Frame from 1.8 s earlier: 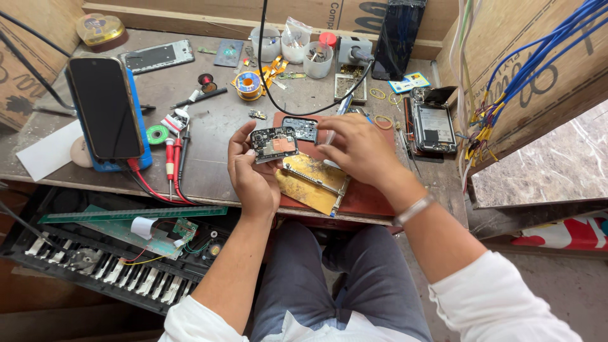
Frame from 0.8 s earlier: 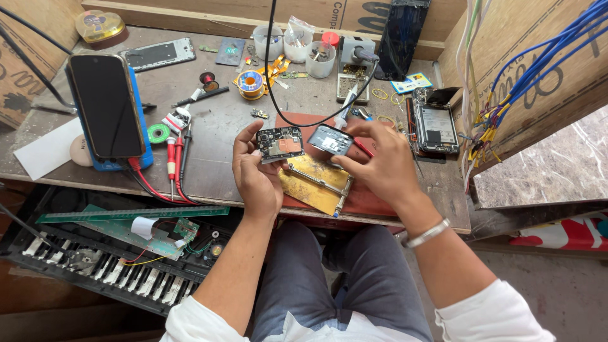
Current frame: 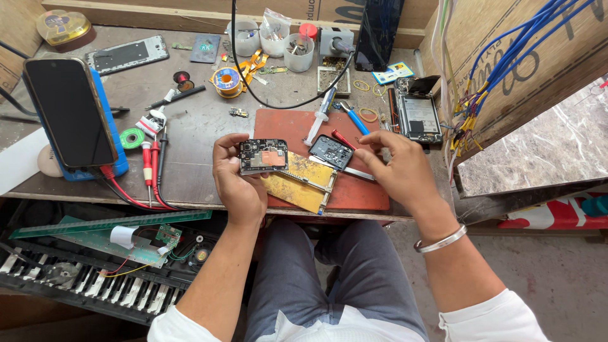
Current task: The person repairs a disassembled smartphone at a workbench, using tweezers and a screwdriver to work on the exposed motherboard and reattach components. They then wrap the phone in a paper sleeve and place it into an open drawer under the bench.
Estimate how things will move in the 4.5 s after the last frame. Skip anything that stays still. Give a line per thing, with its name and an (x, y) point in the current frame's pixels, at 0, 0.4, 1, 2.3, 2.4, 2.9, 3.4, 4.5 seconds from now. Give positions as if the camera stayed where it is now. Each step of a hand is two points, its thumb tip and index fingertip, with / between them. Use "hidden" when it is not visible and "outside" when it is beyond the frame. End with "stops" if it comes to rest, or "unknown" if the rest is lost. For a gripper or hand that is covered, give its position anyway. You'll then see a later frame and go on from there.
phone motherboard with copper patch: (263, 156) (288, 156) (304, 160) stops
red precision screwdriver: (350, 145) (355, 149) (372, 120) (379, 129) (382, 129) (374, 136) (369, 139) (373, 152)
left hand: (232, 158)/(241, 136) (283, 156)/(271, 140) (302, 161)/(292, 143) stops
right hand: (356, 154)/(364, 142) (369, 160)/(369, 152) (377, 145)/(382, 121) (360, 143)/(401, 100) (362, 142)/(406, 99) (357, 148)/(411, 109) (353, 151)/(402, 111) (356, 159)/(398, 140)

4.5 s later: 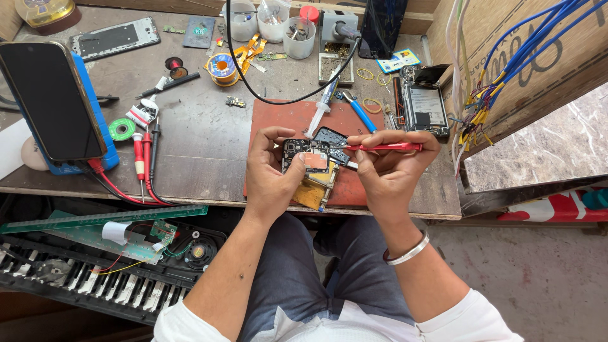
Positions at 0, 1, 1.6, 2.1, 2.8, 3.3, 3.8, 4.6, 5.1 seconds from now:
red precision screwdriver: (381, 147) (379, 149) (377, 150) (377, 149) (374, 140) (375, 135) stops
right hand: (359, 152)/(404, 133) (355, 154)/(399, 138) (354, 156)/(396, 137) (353, 154)/(396, 134) (350, 150)/(413, 108) (353, 145)/(415, 106) (349, 147)/(411, 107) (355, 144)/(411, 106) (358, 139)/(404, 107)

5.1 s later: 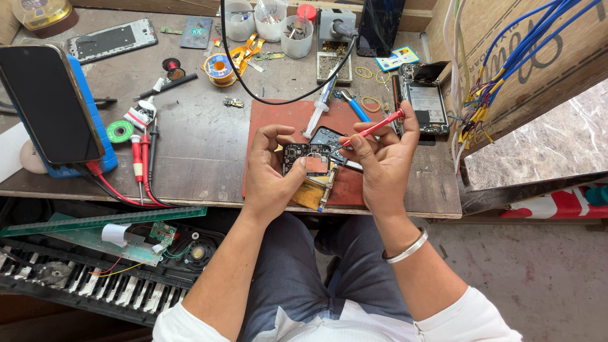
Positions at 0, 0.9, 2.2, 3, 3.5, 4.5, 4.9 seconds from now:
red precision screwdriver: (371, 129) (367, 139) (382, 137) (376, 125) (372, 126) (365, 140) (359, 136)
right hand: (357, 138)/(403, 105) (340, 149)/(372, 124) (360, 139)/(358, 137) (349, 140)/(407, 101) (345, 141)/(403, 103) (363, 133)/(391, 127) (367, 136)/(388, 129)

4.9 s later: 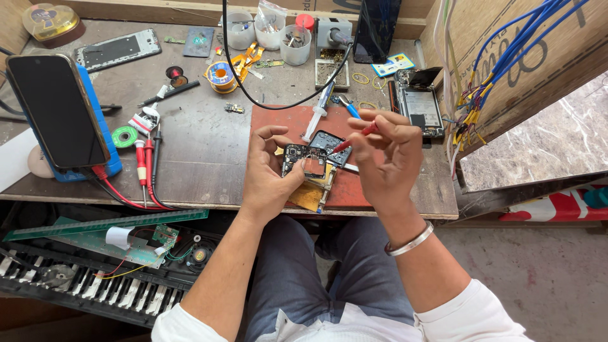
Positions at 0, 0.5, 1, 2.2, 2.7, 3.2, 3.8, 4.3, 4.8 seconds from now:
phone motherboard with copper patch: (304, 161) (304, 160) (303, 160) (304, 158) (306, 158) (296, 151) (292, 145) stops
black plastic motherboard cover: (331, 148) (331, 148) (331, 148) (331, 148) (331, 148) (331, 148) (334, 150) (375, 120) (367, 134)
red precision screwdriver: (354, 139) (354, 140) (355, 146) (383, 127) (373, 145) (377, 152) stops
left hand: (304, 163)/(285, 130) (304, 163)/(286, 131) (304, 162)/(286, 131) (303, 161)/(281, 130) (303, 160)/(282, 129) (290, 154)/(269, 128) (286, 150)/(261, 125) (285, 154)/(268, 132) (280, 154)/(266, 135)
right hand: (362, 139)/(382, 132) (360, 139)/(382, 132) (357, 140)/(378, 137) (378, 131)/(414, 104) (362, 147)/(364, 136) (353, 148)/(362, 136) (342, 155)/(345, 135) (384, 126)/(402, 111) (396, 124)/(371, 112)

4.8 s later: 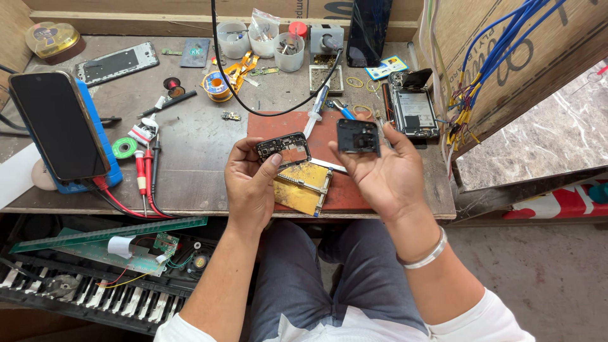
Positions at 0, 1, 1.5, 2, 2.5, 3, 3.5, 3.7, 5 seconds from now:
black plastic motherboard cover: (358, 137) (350, 177) (417, 212) (313, 149) (287, 147) (285, 149) (298, 156) (307, 150) (308, 167)
left hand: (276, 159)/(262, 140) (272, 159)/(257, 140) (274, 158)/(256, 142) (281, 178)/(267, 122) (277, 181)/(265, 123) (279, 162)/(265, 123) (290, 167)/(282, 130) (294, 159)/(290, 140) (290, 163)/(296, 159)
right hand: (390, 126)/(365, 115) (400, 156)/(369, 109) (510, 205)/(427, 153) (296, 170)/(321, 134) (276, 172)/(288, 146) (280, 180)/(284, 149) (317, 155)/(316, 138) (326, 154)/(329, 140) (318, 162)/(312, 158)

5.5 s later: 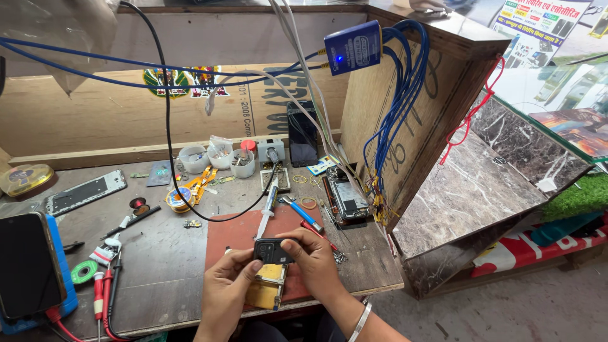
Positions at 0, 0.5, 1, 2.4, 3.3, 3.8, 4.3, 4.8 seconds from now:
black plastic motherboard cover: (274, 251) (266, 249) (261, 251) (274, 251) (272, 244) (260, 256) stops
left hand: (258, 263)/(260, 252) (251, 266)/(252, 256) (244, 265)/(246, 260) (266, 270)/(264, 254) (266, 275)/(269, 259) (253, 258)/(242, 243) (255, 258)/(251, 251) (253, 271)/(242, 272)
right hand: (284, 242)/(277, 240) (281, 253)/(275, 247) (273, 263)/(268, 259) (290, 242)/(283, 242) (290, 244)/(291, 219) (284, 249)/(278, 233) (277, 254)/(275, 246) (282, 266)/(276, 258)

